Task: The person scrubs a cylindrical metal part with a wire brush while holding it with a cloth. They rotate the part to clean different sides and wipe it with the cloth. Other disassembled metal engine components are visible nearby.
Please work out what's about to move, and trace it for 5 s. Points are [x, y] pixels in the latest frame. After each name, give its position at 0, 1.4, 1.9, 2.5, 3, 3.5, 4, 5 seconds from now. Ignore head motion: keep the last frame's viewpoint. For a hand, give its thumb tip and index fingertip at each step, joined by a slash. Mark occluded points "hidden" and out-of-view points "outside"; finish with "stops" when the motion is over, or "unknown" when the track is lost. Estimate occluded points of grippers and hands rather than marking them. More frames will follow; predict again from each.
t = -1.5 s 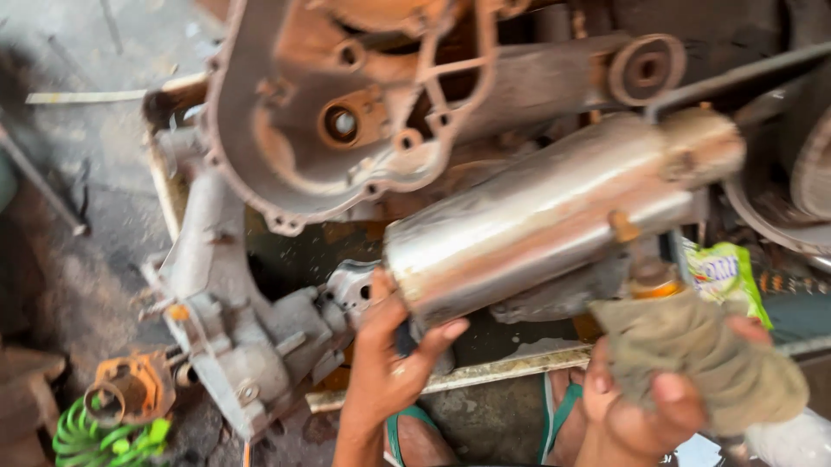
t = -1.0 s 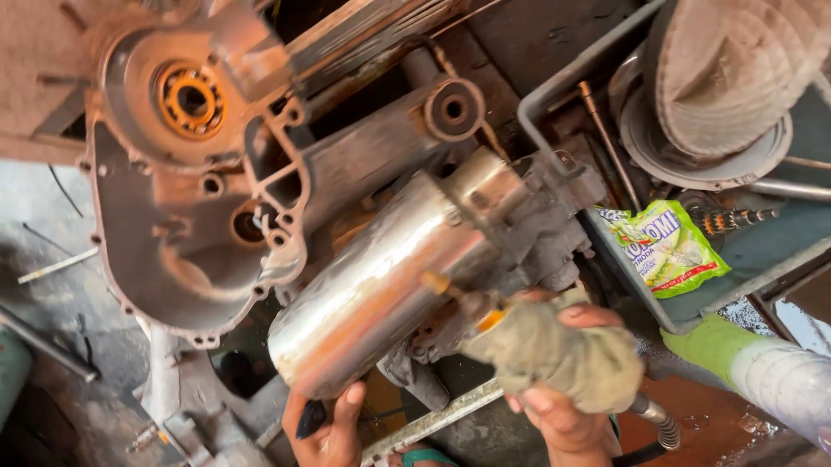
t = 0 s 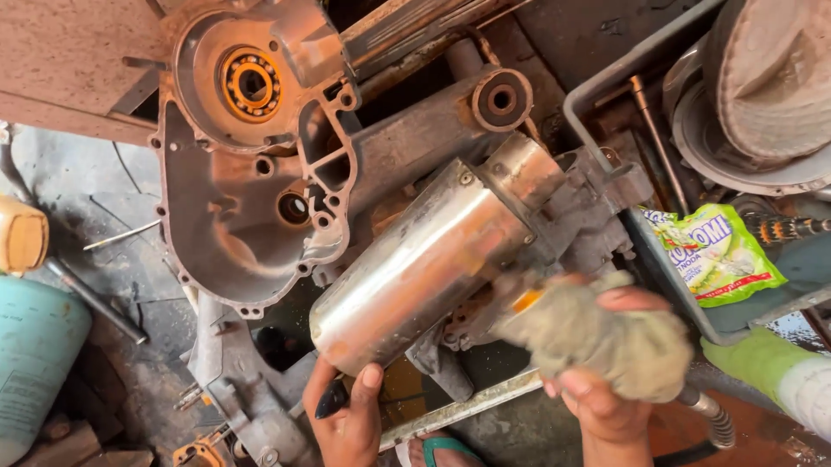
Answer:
shiny cylindrical metal muffler: [426, 257] [428, 260] [441, 255] [423, 256] [424, 254] [419, 257] [395, 270] [388, 271]
cloth-wrapped rotary tool with wire brush tip: [595, 335] [624, 320] [550, 376] [519, 395] [570, 387] [549, 389] [504, 404] [490, 399]
black-handled paintbrush: [332, 398] [336, 399] [341, 399] [345, 394] [352, 389] stops
left hand: [371, 368]/[366, 337] [372, 371]/[369, 335] [375, 373]/[376, 333] [373, 379]/[380, 331] [376, 380]/[376, 333] [368, 377]/[373, 345] [358, 383]/[353, 391] [362, 391]/[362, 381]
right hand: [575, 372]/[616, 304] [609, 357]/[642, 294] [568, 409]/[578, 350] [500, 433]/[533, 359] [572, 399]/[575, 342] [576, 357]/[525, 357] [495, 434]/[529, 379] [485, 434]/[508, 377]

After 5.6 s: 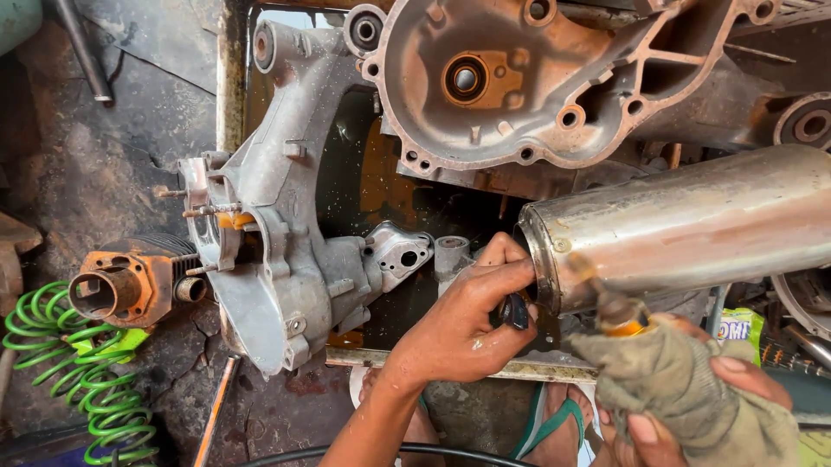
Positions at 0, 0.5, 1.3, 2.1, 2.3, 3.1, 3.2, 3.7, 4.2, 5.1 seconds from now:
shiny cylindrical metal muffler: [701, 224] [710, 224] [727, 238] [722, 233] [710, 235] [681, 240] [671, 237] [650, 241] stops
cloth-wrapped rotary tool with wire brush tip: [675, 387] [700, 400] [749, 457] [671, 396] [676, 395] [725, 391] [728, 392] [726, 389] [769, 389] [745, 394]
black-handled paintbrush: [514, 313] [513, 307] [520, 314] [522, 325] [506, 320] [498, 315] [496, 316] [488, 314] stops
left hand: [528, 315]/[550, 309] [532, 312]/[542, 311] [559, 312]/[586, 278] [577, 310]/[576, 288] [559, 302]/[557, 265] [540, 294]/[540, 277] [538, 295]/[536, 261] [526, 291]/[524, 256] [533, 288]/[523, 242] [529, 286]/[523, 249]
right hand: [641, 410]/[731, 370] [668, 420]/[711, 362] [803, 434]/[759, 412] [649, 425]/[706, 377] [653, 425]/[712, 379] [700, 416]/[760, 376] [720, 417]/[779, 379] [743, 412]/[797, 377] [709, 423]/[746, 376] [711, 420]/[759, 378]

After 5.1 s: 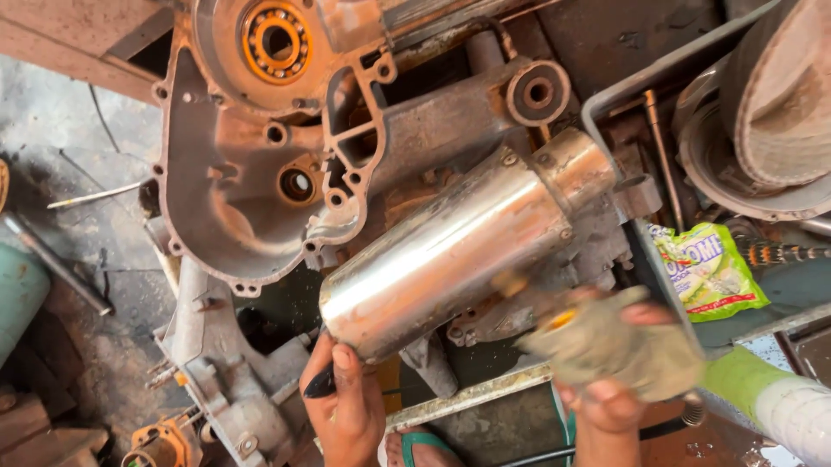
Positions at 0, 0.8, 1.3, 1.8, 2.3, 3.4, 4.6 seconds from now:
shiny cylindrical metal muffler: [460, 248] [461, 246] [462, 246] [467, 248] [458, 251] [444, 256] [423, 260]
cloth-wrapped rotary tool with wire brush tip: [610, 346] [627, 337] [602, 350] [565, 369] [584, 368] [591, 372] [533, 389]
left hand: [339, 348]/[359, 306] [330, 335]/[355, 294] [329, 334]/[357, 299] [333, 337]/[356, 303] [336, 334]/[356, 368] [339, 333]/[369, 362] [329, 338]/[357, 369]
right hand: [587, 386]/[621, 324] [607, 369]/[659, 314] [581, 378]/[643, 326] [539, 398]/[597, 343] [590, 363]/[573, 326] [550, 385]/[553, 313] [513, 400]/[564, 362]

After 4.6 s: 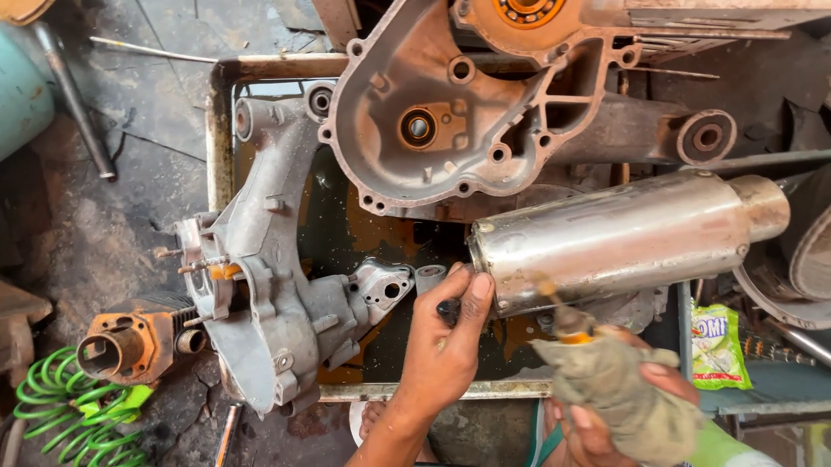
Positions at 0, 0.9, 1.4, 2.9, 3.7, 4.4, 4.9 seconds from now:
cloth-wrapped rotary tool with wire brush tip: [613, 389] [598, 382] [599, 383] [584, 397] [590, 405] [617, 402] [637, 402]
left hand: [485, 279]/[487, 318] [479, 285]/[474, 329] [477, 287]/[475, 327] [477, 285]/[482, 319] [478, 283]/[511, 292] [477, 286]/[492, 294] [474, 285]/[488, 314]
right hand: [583, 395]/[659, 373] [559, 401]/[641, 365] [567, 392]/[645, 371] [555, 406]/[620, 382] [558, 412]/[621, 388] [591, 416]/[662, 383] [611, 419]/[682, 387]

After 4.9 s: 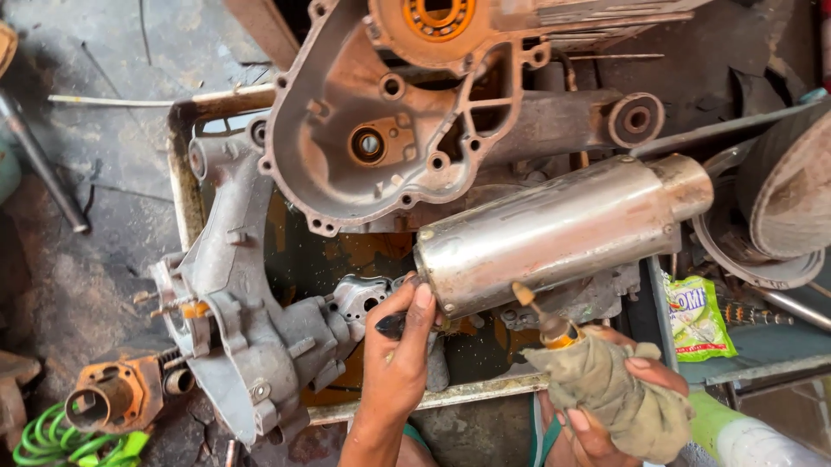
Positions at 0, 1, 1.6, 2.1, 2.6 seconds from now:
shiny cylindrical metal muffler: [560, 235] [559, 234] [555, 238] [539, 236] [517, 236]
cloth-wrapped rotary tool with wire brush tip: [604, 387] [618, 382] [639, 373] [646, 366] [679, 357]
left hand: [426, 292]/[447, 318] [424, 292]/[454, 301] [421, 294]/[442, 264] [413, 290]/[439, 271] [409, 293]/[425, 261]
right hand: [582, 406]/[644, 367] [590, 403]/[655, 360] [608, 399]/[672, 360] [625, 388]/[683, 347] [657, 382]/[702, 340]

